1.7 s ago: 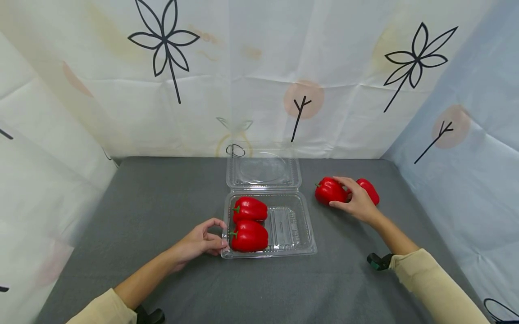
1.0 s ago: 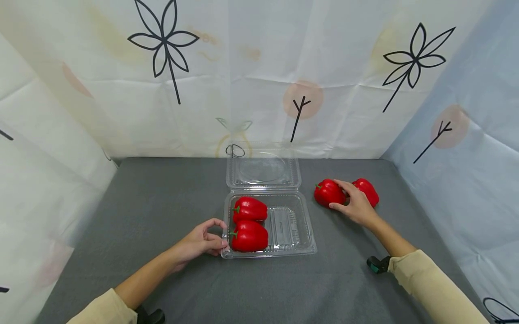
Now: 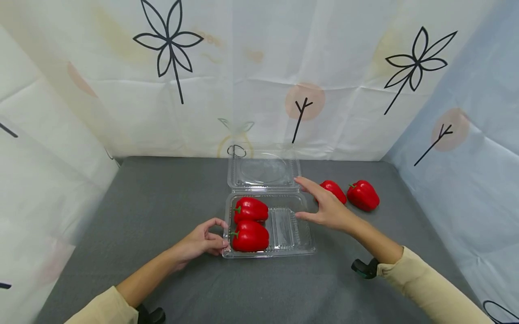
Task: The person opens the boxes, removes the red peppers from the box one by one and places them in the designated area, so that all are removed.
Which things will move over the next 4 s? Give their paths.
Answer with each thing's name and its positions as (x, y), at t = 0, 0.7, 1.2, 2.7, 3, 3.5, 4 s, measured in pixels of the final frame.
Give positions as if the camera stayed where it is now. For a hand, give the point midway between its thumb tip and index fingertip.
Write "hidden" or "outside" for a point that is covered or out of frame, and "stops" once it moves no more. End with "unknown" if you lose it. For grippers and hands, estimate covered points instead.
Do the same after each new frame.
red bell pepper: (251, 237) (251, 237) (251, 237) (250, 237) (251, 235) (262, 232) (280, 229)
right hand: (294, 198) (253, 234) (245, 239) (246, 236) (249, 232) (261, 230) (278, 228)

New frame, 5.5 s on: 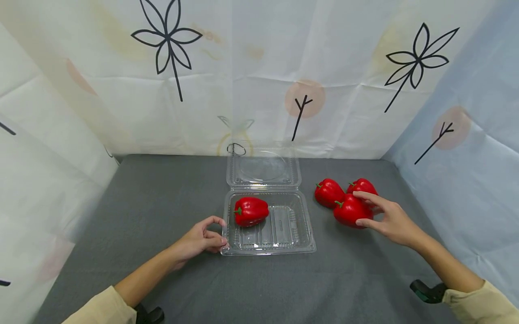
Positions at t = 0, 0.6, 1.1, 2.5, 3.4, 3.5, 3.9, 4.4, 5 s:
red bell pepper: (353, 211) (364, 215) stops
right hand: (355, 210) (367, 215) (369, 215) (310, 191) (263, 203) (261, 204) (256, 207) stops

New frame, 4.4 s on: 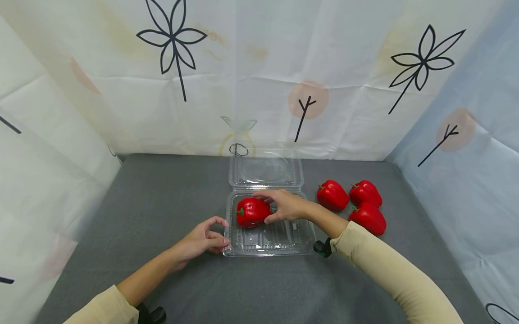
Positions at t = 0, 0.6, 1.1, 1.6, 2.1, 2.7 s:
red bell pepper: (254, 212) (257, 214) (267, 213) (283, 209) (304, 204) (329, 205)
right hand: (257, 209) (260, 211) (270, 210) (286, 208) (309, 203) (337, 206)

